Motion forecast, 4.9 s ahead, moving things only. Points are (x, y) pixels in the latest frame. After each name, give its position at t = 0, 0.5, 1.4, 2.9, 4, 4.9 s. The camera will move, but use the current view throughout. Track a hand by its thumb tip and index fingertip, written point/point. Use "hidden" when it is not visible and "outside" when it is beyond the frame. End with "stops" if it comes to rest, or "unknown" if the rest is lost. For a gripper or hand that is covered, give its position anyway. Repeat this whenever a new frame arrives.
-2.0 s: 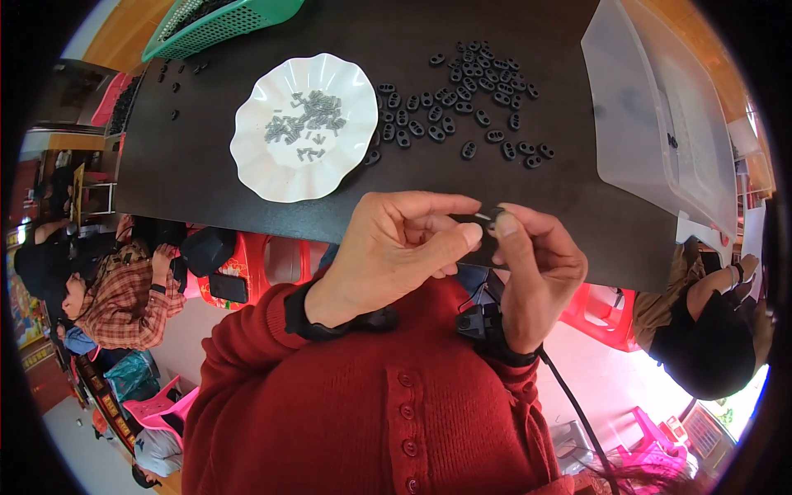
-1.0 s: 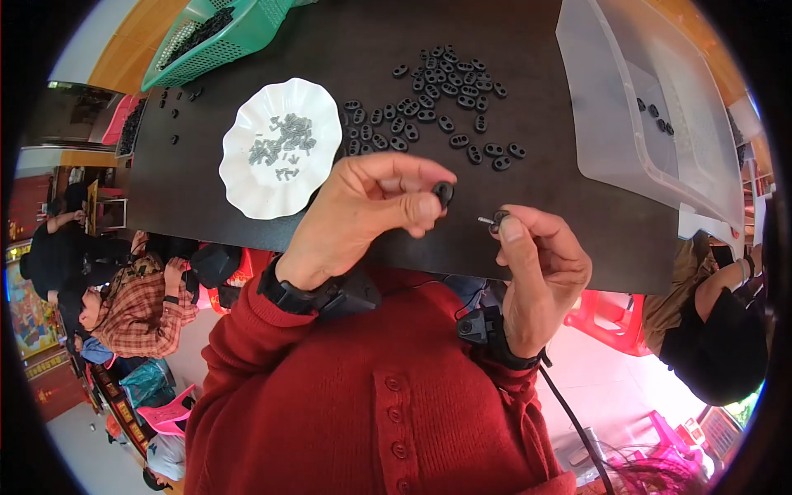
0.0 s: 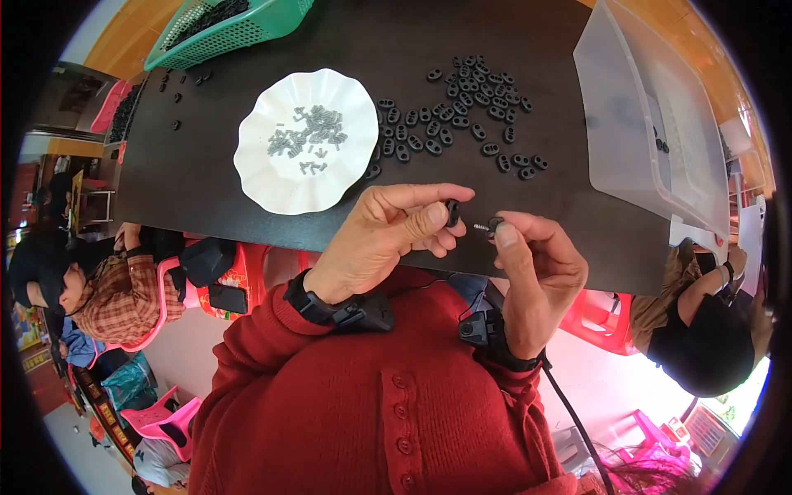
black cord lock plunger: (494, 226) (485, 233) (477, 233) (463, 286) hidden hidden
black oval cord lock housing: (452, 213) (452, 227) (455, 230) (450, 279) (475, 264) (467, 262)
left hand: (438, 221)/(460, 211) (450, 265)/(456, 231) (453, 272)/(447, 238) (440, 301)/(457, 273) (454, 282)/(470, 257) (456, 285)/(468, 259)
right hand: (500, 245)/(502, 231) (493, 251)/(492, 242) (481, 252)/(486, 240) (447, 317)/(455, 269) (468, 310)/(477, 247) (457, 290)/(469, 255)

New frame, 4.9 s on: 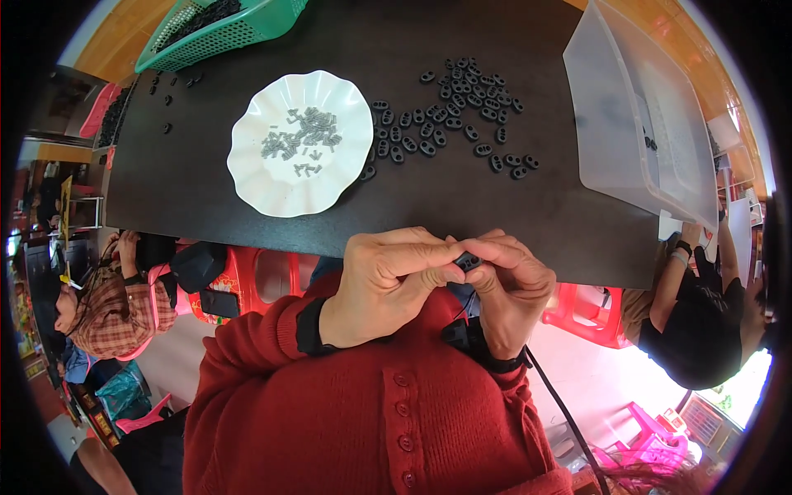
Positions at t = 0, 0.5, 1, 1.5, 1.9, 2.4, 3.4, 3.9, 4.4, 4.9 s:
black oval cord lock housing: (467, 261) (464, 251) (659, 169) hidden hidden hidden hidden hidden hidden hidden
left hand: (455, 283)/(466, 258) (449, 272)/(460, 247) (432, 263)/(456, 256) (392, 224)/(397, 188) (386, 222)/(379, 185) (393, 228)/(378, 185) (399, 223)/(386, 182) (396, 219)/(395, 186) (399, 222)/(408, 220) (407, 247)/(411, 244)
right hand: (456, 287)/(467, 253) (452, 289)/(466, 238) (649, 187)/(673, 170) (552, 156)/(556, 138) (498, 115)/(507, 96) (409, 131)/(398, 124) (405, 152)/(408, 142) (401, 155)/(410, 147) (426, 227)/(421, 213) (418, 263)/(416, 236)

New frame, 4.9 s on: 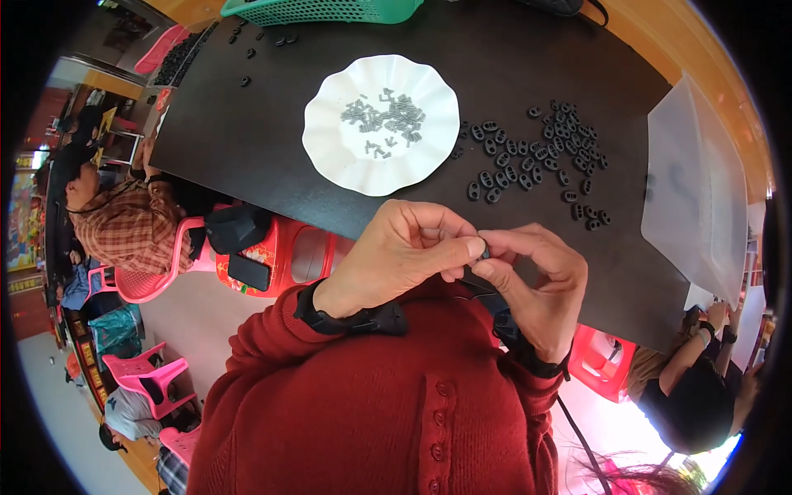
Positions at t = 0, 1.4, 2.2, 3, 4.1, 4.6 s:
black cord lock plunger: (483, 249) (508, 232) (504, 246) (512, 248) (521, 249) (522, 247)
small metal spring: hidden (483, 223) hidden (500, 247) (504, 249) (498, 241)
left hand: (471, 257)/(474, 256) (477, 229)/(485, 217) (489, 255)/(493, 237) (492, 255)/(494, 232) (487, 258)/(498, 250) (484, 240)/(492, 257)
right hand: (475, 278)/(484, 248) (514, 253)/(512, 240) (512, 269)/(512, 259) (517, 268)/(517, 260) (523, 276)/(527, 247) (517, 276)/(525, 246)

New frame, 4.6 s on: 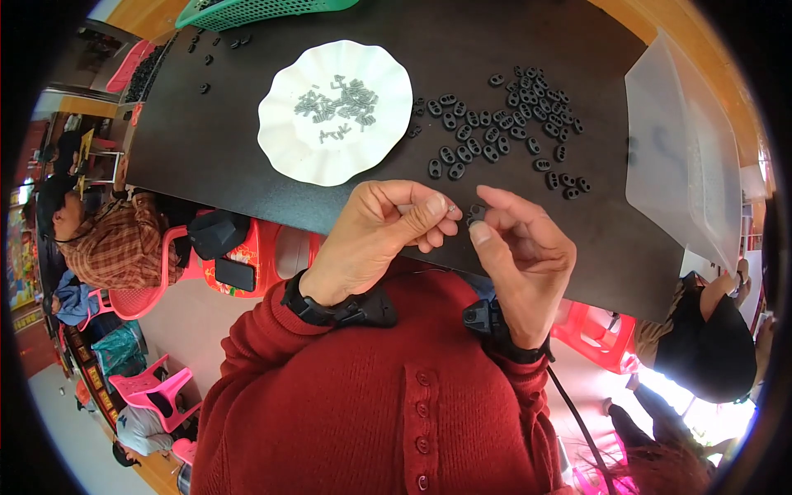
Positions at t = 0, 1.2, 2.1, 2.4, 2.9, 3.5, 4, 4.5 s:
black cord lock plunger: (476, 214) hidden hidden hidden (398, 181) (470, 222) (470, 223) (478, 220)
small metal spring: (450, 210) hidden hidden hidden hidden (458, 218) (460, 219) (466, 216)
left hand: (435, 211)/(448, 227) (439, 209)/(449, 237) (360, 196)/(358, 176) (313, 163)/(331, 160) (344, 184)/(361, 166) (442, 223)/(449, 221) (447, 226)/(454, 223) (448, 222)/(462, 217)
right hand: (475, 243)/(479, 212) (454, 227)/(458, 221) (381, 178)/(387, 180) (387, 127)/(394, 126) (391, 213)/(393, 176) (459, 255)/(474, 218) (464, 252)/(475, 220) (469, 251)/(479, 218)

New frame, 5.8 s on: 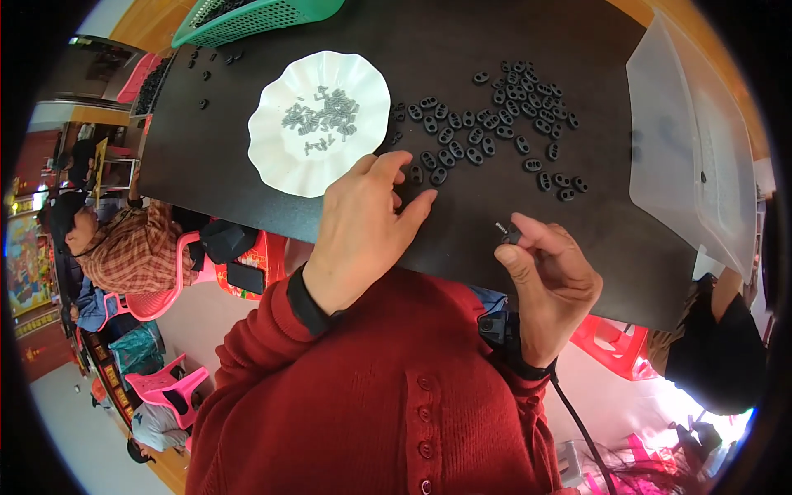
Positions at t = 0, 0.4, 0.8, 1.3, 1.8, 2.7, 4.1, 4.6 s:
black cord lock plunger: (512, 235) (503, 234) (486, 231) (482, 233) (483, 238) (470, 235) (465, 241) (459, 254)
small metal spring: (501, 226) (491, 227) (475, 225) (470, 225) (469, 234) (459, 228) hidden hidden
black oval cord lock housing: (416, 174) (416, 177) (439, 207) (428, 204) (448, 227) (445, 222) (448, 235) (442, 243)
left hand: (413, 204)/(405, 175) (405, 202)/(398, 188) (417, 211)/(437, 208) (412, 199)/(434, 201) (440, 232)/(459, 222) (431, 227)/(456, 219) (436, 257)/(454, 225) (433, 266)/(451, 236)
right hand: (491, 266)/(515, 232) (486, 265)/(507, 229) (472, 264)/(491, 227) (466, 265)/(485, 227) (471, 269)/(485, 233) (461, 267)/(474, 232) (453, 273)/(464, 232) (450, 288)/(461, 240)

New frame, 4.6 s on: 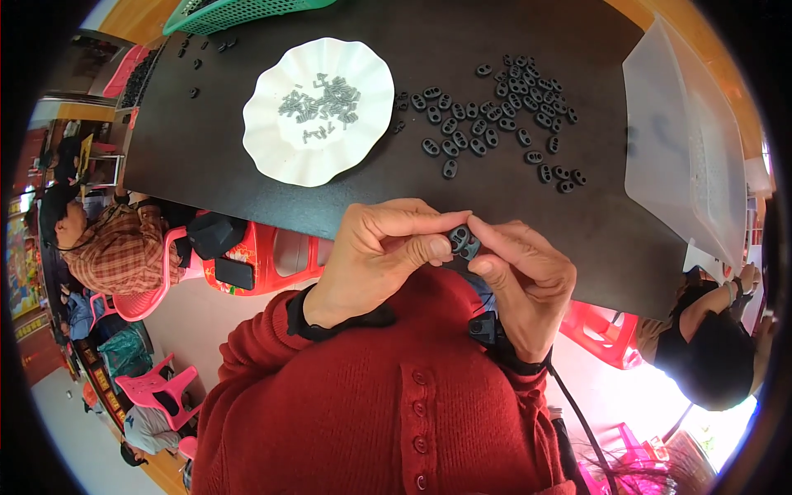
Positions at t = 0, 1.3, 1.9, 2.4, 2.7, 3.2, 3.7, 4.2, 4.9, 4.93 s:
black oval cord lock housing: (459, 238) (475, 288) (488, 258) (487, 262) (490, 263) (560, 230) hidden hidden hidden hidden
left hand: (443, 260)/(460, 229) (464, 300)/(492, 278) (471, 283)/(487, 246) (470, 286)/(485, 250) (471, 288)/(492, 256) (441, 238)/(462, 195) (405, 231)/(421, 206) (403, 229)/(418, 218) (392, 232)/(404, 218) (391, 231)/(404, 217)
right hand: (460, 282)/(472, 234) (467, 307)/(478, 287) (477, 317)/(506, 239) (474, 301)/(499, 271) (476, 298)/(499, 268) (534, 260)/(567, 231) (701, 188)/(712, 178) (529, 182)/(531, 176) (414, 148)/(415, 139) (415, 148)/(417, 139)

